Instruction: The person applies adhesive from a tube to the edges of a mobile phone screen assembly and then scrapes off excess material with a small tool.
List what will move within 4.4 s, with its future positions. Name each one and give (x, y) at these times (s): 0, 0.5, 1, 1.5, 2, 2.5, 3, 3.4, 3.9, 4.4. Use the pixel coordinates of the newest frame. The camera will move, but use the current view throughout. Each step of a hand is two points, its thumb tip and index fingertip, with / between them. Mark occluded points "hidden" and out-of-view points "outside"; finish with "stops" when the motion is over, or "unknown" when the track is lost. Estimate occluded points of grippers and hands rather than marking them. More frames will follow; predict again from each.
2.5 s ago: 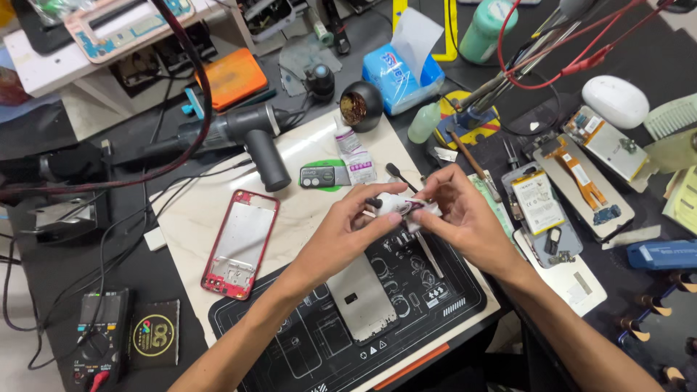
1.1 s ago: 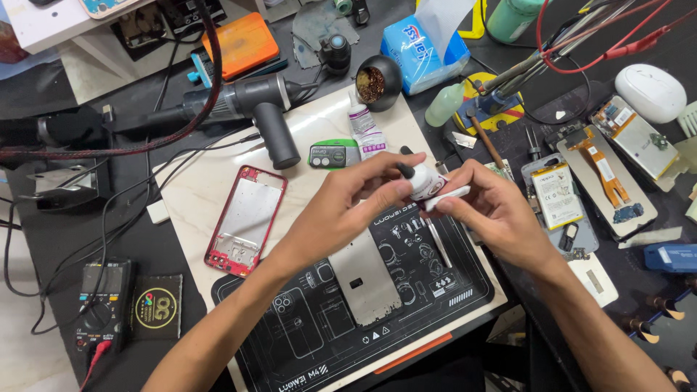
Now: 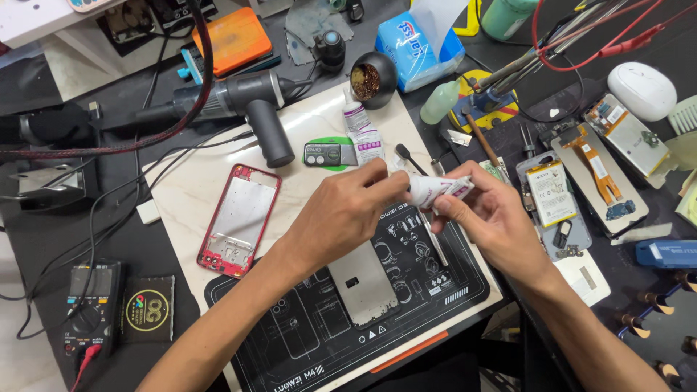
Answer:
white and purple adhesive tube: (436, 189) (434, 189) (442, 197) (440, 204) (435, 194) (439, 185) (441, 183) (429, 187) (457, 176) (431, 194)
left hand: (386, 199)/(402, 188) (392, 206)/(405, 192) (426, 222)/(413, 210) (437, 224)/(420, 222) (412, 197)/(409, 213) (410, 195)/(401, 215) (410, 194)/(406, 206) (392, 176)/(365, 219) (401, 208)/(380, 218) (421, 210)/(431, 172)
right hand: (439, 202)/(436, 193) (440, 196)/(426, 185) (471, 171)/(440, 186) (460, 178)/(435, 197) (444, 185)/(439, 185) (446, 178)/(445, 176) (443, 180)/(449, 173) (431, 197)/(445, 176) (461, 187)/(469, 160) (437, 215)/(446, 186)

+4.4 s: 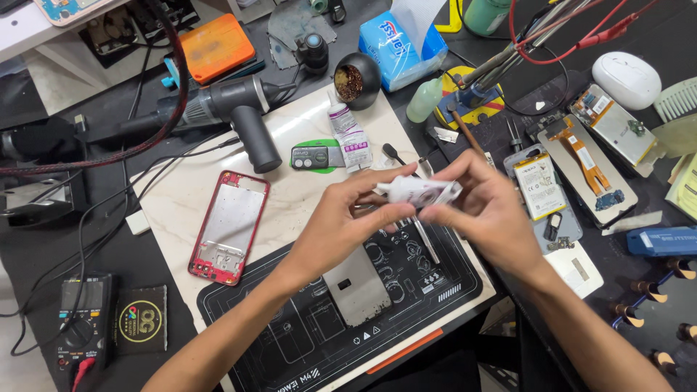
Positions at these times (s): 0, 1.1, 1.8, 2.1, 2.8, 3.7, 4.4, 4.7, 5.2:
white and purple adhesive tube: (418, 193) (401, 239) (394, 251) (391, 260) (377, 205) (412, 180) (498, 132) (466, 143) (457, 144)
left hand: (407, 210)/(417, 171) (425, 240)/(436, 229) (423, 265)/(438, 249) (419, 282)/(432, 260) (394, 192)/(408, 203) (376, 171)/(395, 173) (381, 277)/(385, 272) (401, 235)/(411, 231) (386, 260)/(397, 237)
right hand: (425, 213)/(433, 183) (438, 216)/(445, 203) (448, 239)/(451, 228) (450, 251)/(446, 245) (423, 212)/(442, 212) (451, 197)/(440, 191) (532, 143)/(525, 160) (484, 166)/(487, 164) (466, 165)/(479, 147)

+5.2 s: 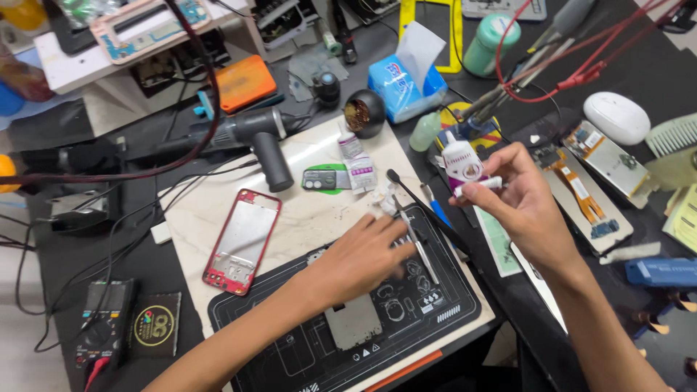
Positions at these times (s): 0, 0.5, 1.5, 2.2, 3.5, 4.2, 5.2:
white and purple adhesive tube: (463, 168) (462, 184) (390, 235) (387, 265) (362, 296) stops
grey-backed phone screen assembly: (348, 311) (341, 288) (337, 279) (336, 279) (332, 296) stops
left hand: (396, 275)/(406, 253) (348, 310)/(374, 281) (312, 240)/(343, 208) (330, 302)/(350, 237) (330, 310)/(362, 251) stops
right hand: (471, 187)/(484, 171) (461, 199)/(456, 172) (387, 253)/(376, 223) (379, 285)/(368, 249) (361, 305)/(349, 275) stops

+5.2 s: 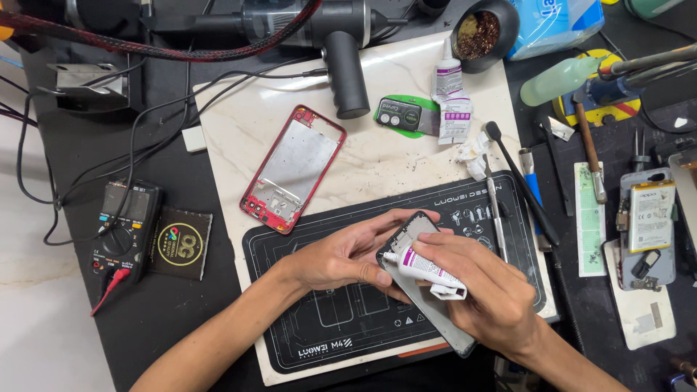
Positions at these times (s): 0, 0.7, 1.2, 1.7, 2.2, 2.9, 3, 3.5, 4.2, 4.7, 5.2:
right hand: (421, 277)/(421, 245) (419, 277)/(420, 245) (423, 275)/(425, 242) (429, 273)/(425, 239) (434, 271)/(427, 237) (432, 268)/(429, 235) stops

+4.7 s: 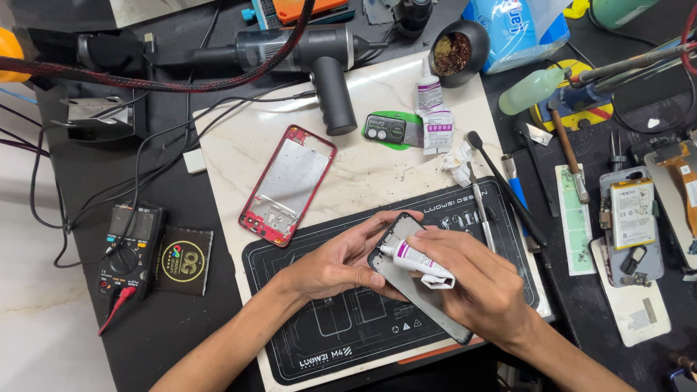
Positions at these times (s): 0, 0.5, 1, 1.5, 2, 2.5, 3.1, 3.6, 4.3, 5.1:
white and purple adhesive tube: (420, 264) (422, 262) (424, 259) (424, 257) (422, 260) (425, 256) (425, 256) (430, 246) (502, 206) (471, 230)
grey-backed phone screen assembly: (419, 280) (419, 279) (421, 279) (422, 279) (420, 279) (421, 278) (421, 278) (423, 278) (448, 244) (420, 233)
left hand: (384, 281)/(413, 213) (384, 280)/(415, 213) (385, 280)/(414, 213) (384, 281)/(413, 214) (385, 282)/(415, 215) (383, 282)/(411, 214) (382, 284)/(412, 215) (383, 285)/(410, 215) (393, 258)/(408, 190) (415, 183)/(455, 193)
right hand: (424, 269)/(417, 238) (425, 269)/(418, 236) (423, 273)/(421, 237) (429, 267)/(422, 233) (427, 265)/(422, 234) (426, 265)/(422, 232) (428, 267)/(424, 232) (438, 257)/(433, 226) (513, 213)/(486, 206) (458, 242)/(462, 213)

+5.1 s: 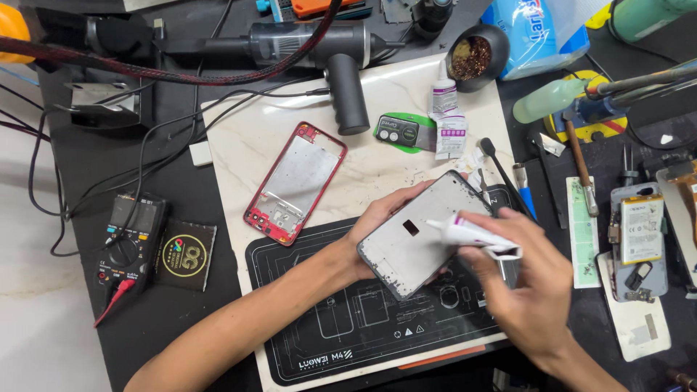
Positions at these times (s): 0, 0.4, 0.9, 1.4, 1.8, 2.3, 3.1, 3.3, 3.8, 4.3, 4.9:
white and purple adhesive tube: (477, 235) (435, 247) (424, 277) (419, 278) (416, 278) stops
grey-backed phone screen assembly: (423, 235) (421, 239) (423, 262) stops
left hand: (420, 185)/(460, 196) (414, 193)/(448, 189) (443, 213)/(478, 230) (434, 229)/(462, 225) (437, 223)/(469, 228) (438, 223)/(469, 228) (438, 231)/(467, 227) stops
right hand: (463, 247)/(468, 218) (427, 261)/(430, 225) (421, 290)/(412, 254) (427, 290)/(409, 259) (427, 291)/(406, 258) (428, 289)/(407, 255) (423, 288)/(406, 256) stops

